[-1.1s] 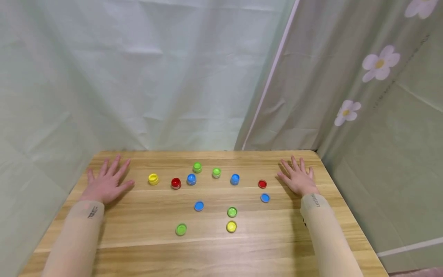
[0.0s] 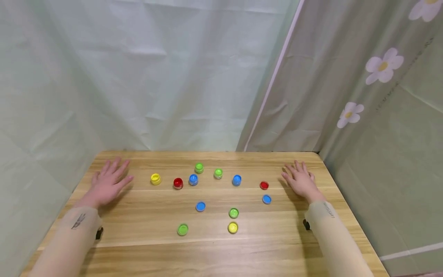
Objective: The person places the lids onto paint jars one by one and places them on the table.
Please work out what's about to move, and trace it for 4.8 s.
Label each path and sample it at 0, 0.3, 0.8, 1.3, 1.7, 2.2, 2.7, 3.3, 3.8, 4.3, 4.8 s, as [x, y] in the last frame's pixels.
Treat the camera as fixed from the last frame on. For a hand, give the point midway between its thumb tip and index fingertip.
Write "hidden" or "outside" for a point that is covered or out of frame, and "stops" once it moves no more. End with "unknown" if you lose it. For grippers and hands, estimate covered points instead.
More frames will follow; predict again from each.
yellow paint jar: [156, 179] [156, 179] [156, 179] [155, 178] [154, 178] [155, 174] [176, 176] [184, 177] [183, 176] [192, 179] [202, 184]
yellow jar lid: [233, 228] [233, 228] [233, 228] [233, 228] [233, 228] [233, 228] [233, 228] [233, 228] [233, 228] [228, 187] [228, 177]
left hand: [122, 168] [129, 176] [146, 179] [148, 179] [147, 178] [151, 174] [170, 176] [179, 177] [176, 177] [185, 180] [195, 186]
right hand: [277, 169] [280, 169] [273, 174] [274, 177] [272, 179] [241, 205] [228, 227] [225, 230] [224, 230] [217, 191] [215, 173]

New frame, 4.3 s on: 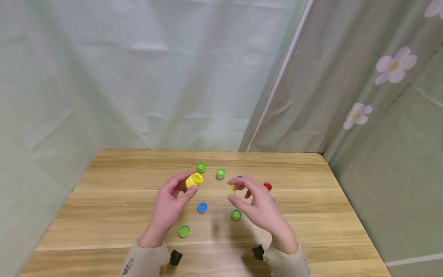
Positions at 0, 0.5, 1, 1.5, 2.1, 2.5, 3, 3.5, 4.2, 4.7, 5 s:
yellow paint jar: [195, 180] [205, 186] [206, 186] [206, 188] [205, 188] [203, 188] [205, 189] [205, 191] stops
yellow jar lid: [232, 189] [232, 179] [226, 179] [228, 178] [216, 182] [212, 185] [214, 189] stops
left hand: [187, 181] [198, 188] stops
right hand: [221, 193] [219, 175] [214, 175] [215, 176] [206, 179] [202, 184] [203, 189] [203, 192] [204, 190] [204, 192] [202, 194]

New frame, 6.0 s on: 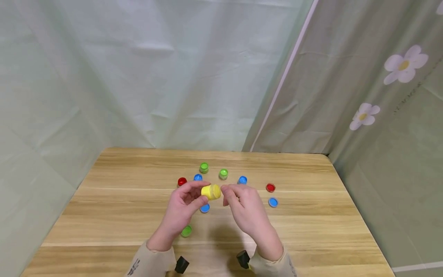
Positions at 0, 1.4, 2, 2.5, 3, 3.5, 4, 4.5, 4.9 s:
right hand: [215, 194] [206, 194] [206, 197] [208, 197] [209, 195] [207, 195] [207, 197] [205, 192] [205, 197]

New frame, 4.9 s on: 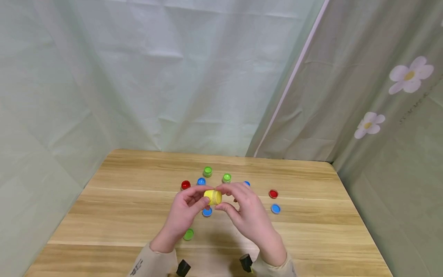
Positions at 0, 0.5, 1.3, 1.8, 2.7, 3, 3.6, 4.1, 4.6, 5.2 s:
yellow paint jar: [209, 197] [210, 197] [209, 195] [190, 183] [155, 185] [149, 190] [147, 193] stops
yellow jar lid: [218, 198] [218, 197] [215, 192] [192, 178] [155, 182] [149, 187] [147, 189] stops
left hand: [204, 195] [205, 197] [202, 196] [185, 182] [149, 184] [143, 189] [140, 192] [140, 193] [139, 190] [136, 182]
right hand: [207, 200] [208, 198] [209, 193] [229, 183] [236, 187] [244, 186] [246, 186] [246, 187] [244, 189] [245, 190]

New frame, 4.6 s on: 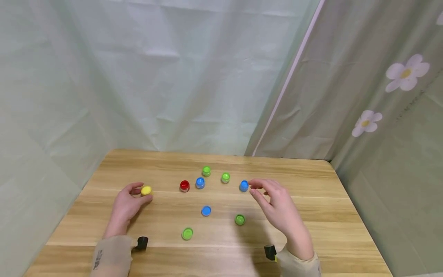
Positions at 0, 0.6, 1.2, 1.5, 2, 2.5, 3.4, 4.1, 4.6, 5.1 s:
red paint jar: [184, 185] [184, 185] [184, 185] [184, 185] [184, 185] [185, 185] [183, 186] [188, 177] [181, 174] [182, 175]
left hand: [139, 190] [135, 182] [152, 180] [167, 185] [174, 186] [176, 187] [177, 187] [181, 178] [175, 175] [175, 175]
right hand: [242, 188] [243, 189] [249, 190] [258, 190] [273, 190] [270, 192] [269, 194] [267, 202] stops

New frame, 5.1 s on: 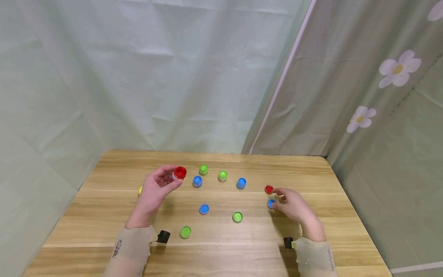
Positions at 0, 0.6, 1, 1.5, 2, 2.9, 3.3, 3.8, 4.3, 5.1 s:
red paint jar: [179, 174] [180, 175] [183, 176] [186, 174] [198, 180] [207, 185] [209, 186] [209, 188] stops
red jar lid: [269, 189] [270, 189] [270, 189] [269, 177] [247, 174] [225, 181] [220, 183] [217, 187] stops
left hand: [172, 175] [173, 176] [175, 176] [178, 174] [189, 182] [199, 187] [201, 188] [201, 189] [202, 190] [204, 193]
right hand: [264, 198] [258, 189] [259, 188] [258, 177] [238, 175] [215, 182] [211, 186] [208, 189] [207, 191] [214, 192]

